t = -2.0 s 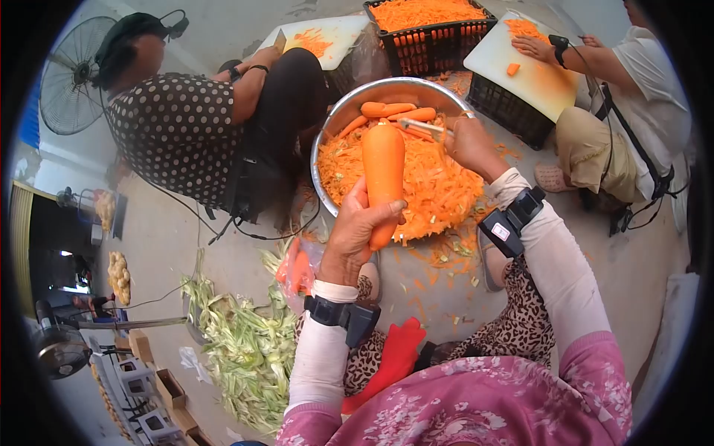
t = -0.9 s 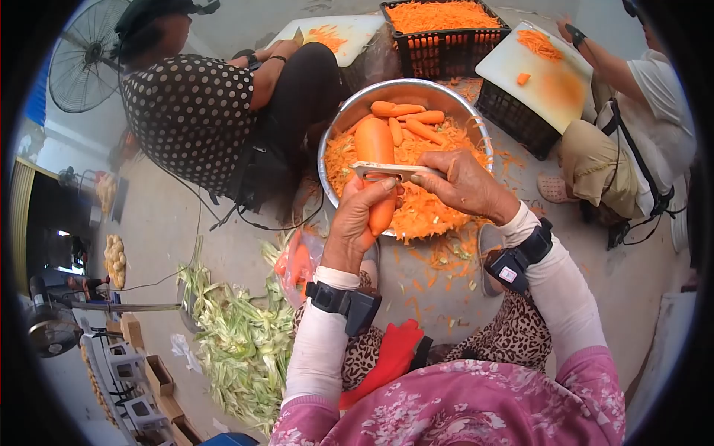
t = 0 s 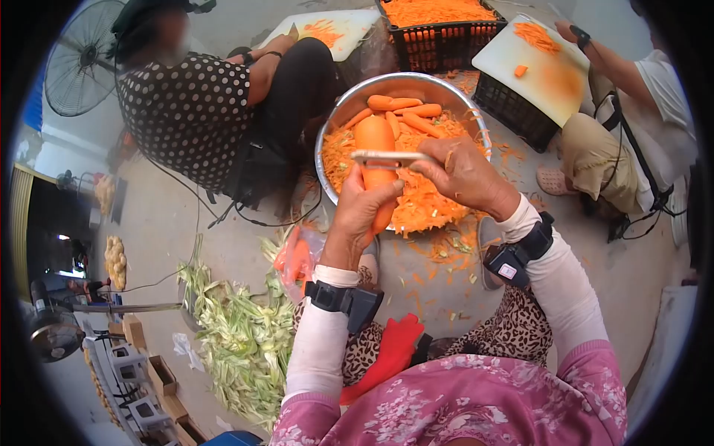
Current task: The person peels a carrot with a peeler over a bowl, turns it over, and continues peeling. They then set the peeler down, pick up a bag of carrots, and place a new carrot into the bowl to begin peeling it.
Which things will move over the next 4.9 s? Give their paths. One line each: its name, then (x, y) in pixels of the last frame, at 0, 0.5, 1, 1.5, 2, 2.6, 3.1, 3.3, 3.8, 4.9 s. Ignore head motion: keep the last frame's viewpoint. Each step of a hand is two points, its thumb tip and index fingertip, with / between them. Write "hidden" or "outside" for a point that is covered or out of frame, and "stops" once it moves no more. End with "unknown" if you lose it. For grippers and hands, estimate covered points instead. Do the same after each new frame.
large orange carrot: (377, 174) (381, 172) (388, 167) (368, 165) (380, 164) (392, 167) (374, 174) (380, 170) (380, 161) (372, 170)
beige vegetable peeler: (394, 157) (400, 135) (436, 116) (395, 152) (430, 117) (431, 122) (398, 161) (407, 117) (423, 114) (393, 153)
left hand: (400, 184)/(388, 163) (393, 178)/(392, 163) (402, 194)/(398, 166) (390, 171)/(379, 158) (388, 183)/(391, 161) (394, 190)/(403, 170) (363, 172)/(385, 154) (373, 186)/(398, 163) (375, 174)/(391, 155) (356, 170)/(397, 159)
right hand: (415, 164)/(426, 162) (421, 141)/(425, 140) (449, 126)/(455, 125) (412, 163)/(425, 163) (440, 126)/(447, 126) (443, 130)/(448, 127) (422, 167)/(432, 167) (429, 137)/(432, 130) (440, 134)/(443, 132) (418, 168)/(421, 160)

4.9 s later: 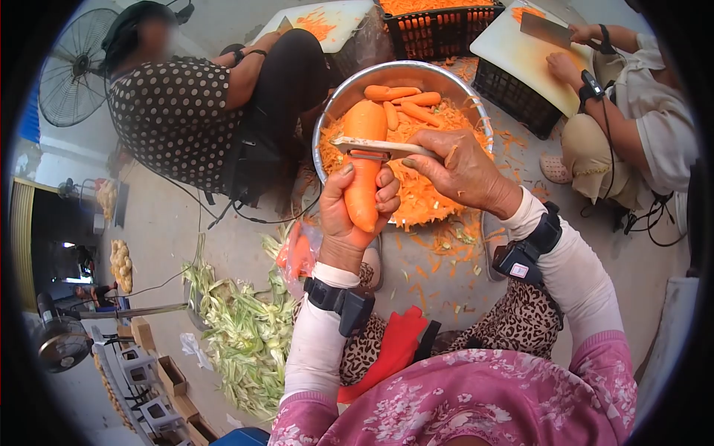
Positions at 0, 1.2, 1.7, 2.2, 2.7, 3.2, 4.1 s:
large orange carrot: (364, 166) (371, 163) (408, 159) (370, 167) (350, 153) (344, 157) (365, 172)
beige vegetable peeler: (385, 147) (425, 108) (416, 94) (409, 116) (396, 124) (391, 118) (409, 87)
left hand: (346, 167)/(390, 152) (367, 187)/(393, 161) (393, 192)/(389, 145) (351, 167)/(334, 130) (315, 147)/(358, 117) (306, 153)/(345, 129) (332, 162)/(373, 162)
right hand: (411, 162)/(415, 153) (431, 122)/(436, 123) (438, 111)/(422, 128) (420, 164)/(388, 156) (391, 192)/(376, 142) (416, 143)/(407, 142) (427, 98)/(431, 102)

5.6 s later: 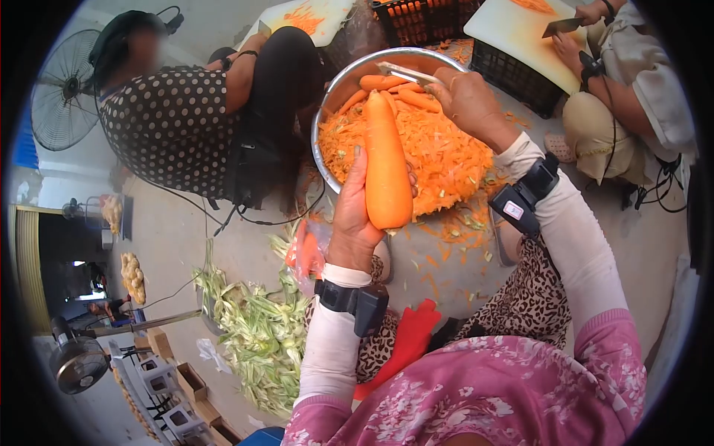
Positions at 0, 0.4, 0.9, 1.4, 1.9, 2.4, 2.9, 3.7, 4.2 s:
large orange carrot: (386, 163) (378, 168) (386, 161) (391, 169) (384, 167) (394, 167) (409, 170) (398, 173) (391, 173)
beige vegetable peeler: (411, 75) (390, 152) (420, 73) (399, 111) (398, 149) (420, 77) (427, 86) (409, 100) (397, 142)
left hand: (352, 150)/(394, 149) (342, 149)/(384, 144) (355, 145)/(394, 140) (362, 150)/(395, 149) (351, 149)/(390, 143) (364, 148)/(404, 147) (378, 152)/(413, 152) (369, 152)/(410, 149) (361, 156)/(395, 148)
right hand: (431, 85)/(440, 87) (420, 160)/(423, 161) (435, 87)/(438, 88) (424, 126)/(431, 124) (428, 152)/(435, 158) (440, 91)/(441, 90) (445, 96)/(458, 95) (438, 114)/(438, 107) (423, 156)/(424, 154)

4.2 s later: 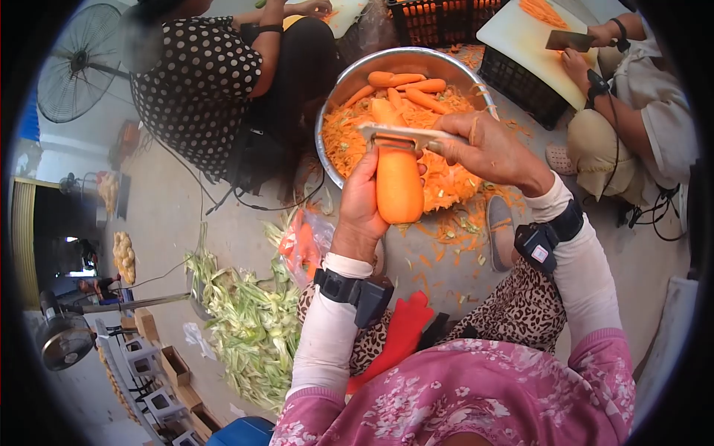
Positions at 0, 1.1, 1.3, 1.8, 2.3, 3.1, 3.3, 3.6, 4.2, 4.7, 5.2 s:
beige vegetable peeler: (407, 134) (426, 96) (448, 84) (404, 143) (436, 109) (447, 76) (416, 129) (412, 119) (411, 135) (418, 121) (437, 100)
left hand: (368, 145)/(403, 140) (371, 153)/(410, 146) (374, 150)/(411, 143) (352, 147)/(395, 141) (366, 153)/(405, 144) (409, 165)/(408, 140) (379, 152)/(398, 138) (390, 170)/(406, 143) (393, 180)/(398, 144) (390, 166)/(400, 137) (385, 195)/(404, 149)
right hand: (432, 149)/(432, 148) (446, 121)/(446, 112) (465, 102)/(466, 102) (431, 157)/(432, 153) (448, 113)/(457, 112) (463, 93)/(463, 92) (441, 143)/(441, 145) (439, 135)/(442, 131) (439, 147)/(443, 151) (447, 137)/(446, 136) (453, 109)/(459, 107)

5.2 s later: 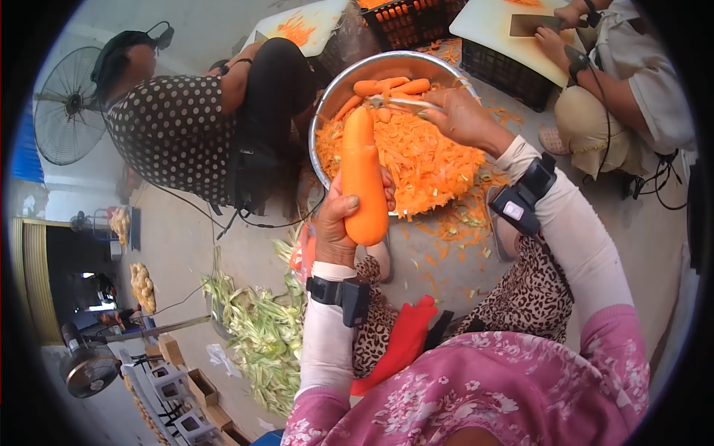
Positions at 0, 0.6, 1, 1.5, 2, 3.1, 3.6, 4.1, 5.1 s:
large orange carrot: (363, 177) (378, 177) (376, 169) (372, 173) (362, 170) stops
beige vegetable peeler: (404, 103) (420, 89) (384, 145) (377, 139) (375, 130) (393, 86) (399, 81) (370, 134) (381, 112)
left hand: (356, 199)/(373, 154) (381, 198)/(384, 154) (391, 182)/(378, 146) (355, 165)/(379, 152) (352, 170)/(366, 149) (339, 163)/(367, 147) (335, 160)/(372, 149) (324, 167)/(370, 145) (330, 159)/(366, 147)
right hand: (419, 108)/(427, 105) (433, 98)/(432, 92) (410, 146)/(410, 145) (401, 155)/(403, 155) (396, 138)/(400, 132) (416, 102)/(414, 102) (418, 96)/(426, 93) (399, 147)/(400, 141) (405, 128)/(410, 130)

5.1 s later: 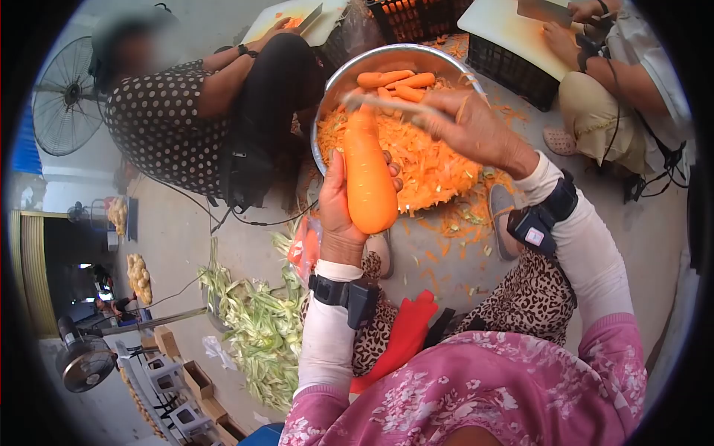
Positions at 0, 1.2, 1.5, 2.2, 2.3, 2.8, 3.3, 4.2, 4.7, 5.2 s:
large orange carrot: (367, 169) (370, 168) (377, 168) (379, 173) (377, 169) (379, 173) (371, 173) (385, 177) (387, 171) (388, 152)
beige vegetable peeler: (390, 105) (405, 83) (406, 76) (427, 66) (421, 60) (418, 73) (405, 87) (405, 104) (420, 80) (410, 83)
left hand: (334, 152)/(373, 140) (350, 155)/(380, 141) (379, 172)/(380, 138) (346, 163)/(389, 150) (349, 157)/(385, 146) (357, 160)/(387, 144) (345, 155)/(397, 138) (391, 168)/(383, 137) (406, 170)/(383, 131) (407, 174)/(378, 139)
right hand: (415, 122)/(420, 125) (422, 102)/(430, 102) (424, 97)/(427, 88) (439, 82)/(450, 84) (439, 78)/(446, 80) (435, 88)/(440, 84) (424, 103)/(423, 95) (428, 124)/(435, 122) (433, 97)/(437, 107) (428, 111)/(431, 112)

